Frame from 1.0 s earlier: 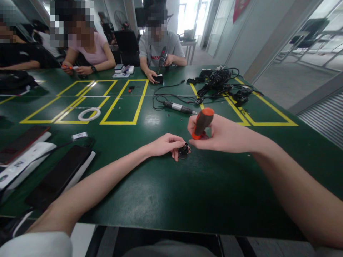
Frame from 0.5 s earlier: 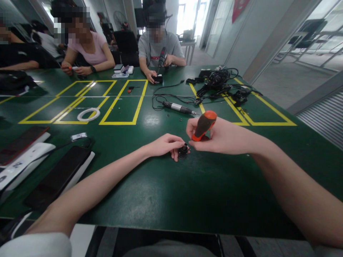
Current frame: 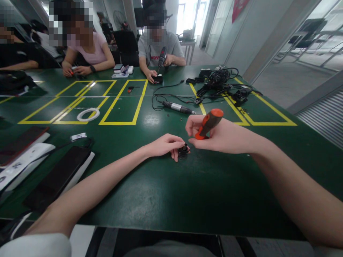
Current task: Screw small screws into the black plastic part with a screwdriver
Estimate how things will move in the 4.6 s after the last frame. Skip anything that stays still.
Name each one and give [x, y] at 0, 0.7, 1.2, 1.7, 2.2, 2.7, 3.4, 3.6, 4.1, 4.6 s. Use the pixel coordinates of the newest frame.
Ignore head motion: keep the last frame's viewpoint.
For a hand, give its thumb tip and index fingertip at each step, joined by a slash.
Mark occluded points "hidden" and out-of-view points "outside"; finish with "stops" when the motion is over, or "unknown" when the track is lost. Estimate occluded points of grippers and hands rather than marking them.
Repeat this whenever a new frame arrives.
orange and black screwdriver: [205, 127] [210, 131] [207, 134] [204, 129] [210, 132] [209, 129] [207, 135] [204, 127] [203, 130] [205, 127]
left hand: [188, 146]/[187, 152] [188, 145]/[185, 152] [187, 146]/[186, 152] [186, 145]/[182, 152] [189, 146]/[184, 153] [188, 146]/[185, 153] [184, 147]/[185, 152] [183, 150]/[185, 152] stops
right hand: [191, 144]/[193, 139] [193, 147]/[192, 143] [189, 151]/[196, 145] [190, 141]/[192, 139] [189, 146]/[192, 143] [194, 144]/[191, 139] [189, 145]/[192, 148] [195, 139]/[191, 145] stops

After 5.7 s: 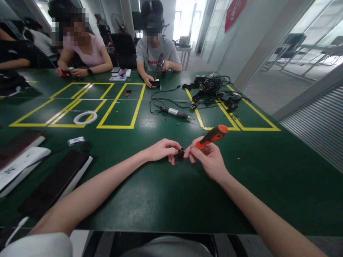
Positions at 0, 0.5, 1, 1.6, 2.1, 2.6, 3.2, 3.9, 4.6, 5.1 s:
orange and black screwdriver: [207, 139] [207, 139] [206, 135] [207, 139] [206, 139] [204, 138] [201, 139] [205, 133] [208, 136] [206, 141]
left hand: [178, 154]/[182, 155] [178, 154]/[181, 156] [185, 158]/[182, 156] [186, 157]/[183, 157] [187, 157]/[183, 156] [187, 158]/[182, 156] [187, 157]/[184, 157] [188, 158]/[183, 157] [183, 167]/[183, 156] [184, 168]/[183, 156]

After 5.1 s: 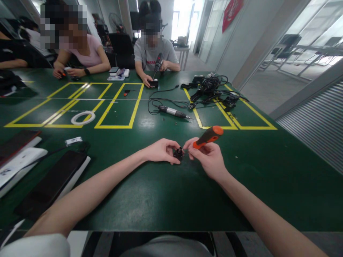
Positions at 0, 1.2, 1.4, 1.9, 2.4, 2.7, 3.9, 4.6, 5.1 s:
orange and black screwdriver: [204, 140] [204, 135] [200, 137] [199, 135] [199, 136] [202, 137] [198, 138] [203, 128] [204, 127]
left hand: [182, 167]/[181, 156] [182, 162]/[175, 151] [182, 164]/[174, 153] [180, 162]/[175, 153] [180, 162]/[176, 153] [178, 162]/[182, 148] [180, 164]/[179, 152] stops
right hand: [187, 148]/[190, 153] [191, 145]/[190, 145] [189, 146]/[188, 148] [189, 145]/[189, 147] [189, 145]/[188, 148] [190, 146]/[191, 147] [187, 147]/[188, 150] [193, 142]/[188, 143] [192, 142]/[187, 141]

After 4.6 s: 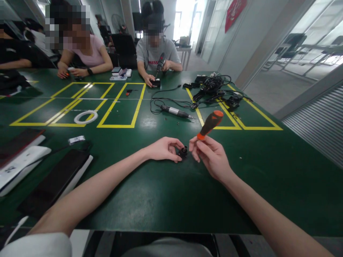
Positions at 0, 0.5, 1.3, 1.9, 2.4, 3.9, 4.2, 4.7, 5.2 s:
left hand: [183, 163]/[184, 152] [184, 162]/[184, 151] [185, 160]/[178, 153] stops

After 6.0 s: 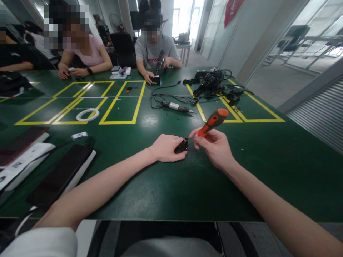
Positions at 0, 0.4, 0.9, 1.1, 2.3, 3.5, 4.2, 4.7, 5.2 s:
orange and black screwdriver: [208, 126] [212, 124] [208, 126] [205, 120] [209, 123] [211, 121] [218, 114] [181, 141] [180, 142]
left hand: [186, 153]/[179, 149] [185, 153]/[180, 149] [186, 153]/[179, 149] [186, 153]/[179, 149] [186, 153]/[179, 149] [186, 153]/[180, 148] [186, 152]/[174, 152] [181, 150]/[171, 152] [182, 150]/[170, 150]
right hand: [193, 136]/[195, 139] [194, 136]/[194, 136] [191, 139]/[193, 139] [194, 135]/[191, 136] [192, 136]/[193, 139] [194, 135]/[196, 136] [201, 127]/[196, 132] [184, 145]/[184, 149] [185, 145]/[184, 149]

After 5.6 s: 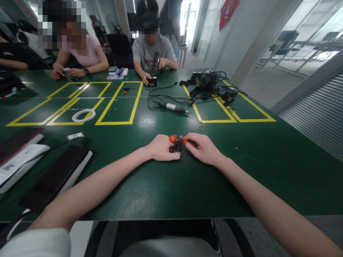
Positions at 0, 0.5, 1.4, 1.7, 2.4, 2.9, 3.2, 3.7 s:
orange and black screwdriver: [180, 140] [201, 119] [201, 127] [200, 126] [209, 122] [208, 121] [207, 122] [199, 120]
small black plastic part: [176, 147] [163, 127] [169, 132] [173, 137] [179, 141] stops
left hand: [179, 154]/[169, 153] [169, 129]/[158, 135] [167, 137]/[171, 133] [169, 141]/[173, 137] [176, 144]/[178, 140] stops
right hand: [185, 142]/[183, 146] [192, 129]/[190, 133] [185, 133]/[181, 138] [185, 136]/[182, 140] [191, 133]/[186, 136] [189, 132]/[185, 135] [189, 133]/[185, 136] [185, 134]/[186, 136]

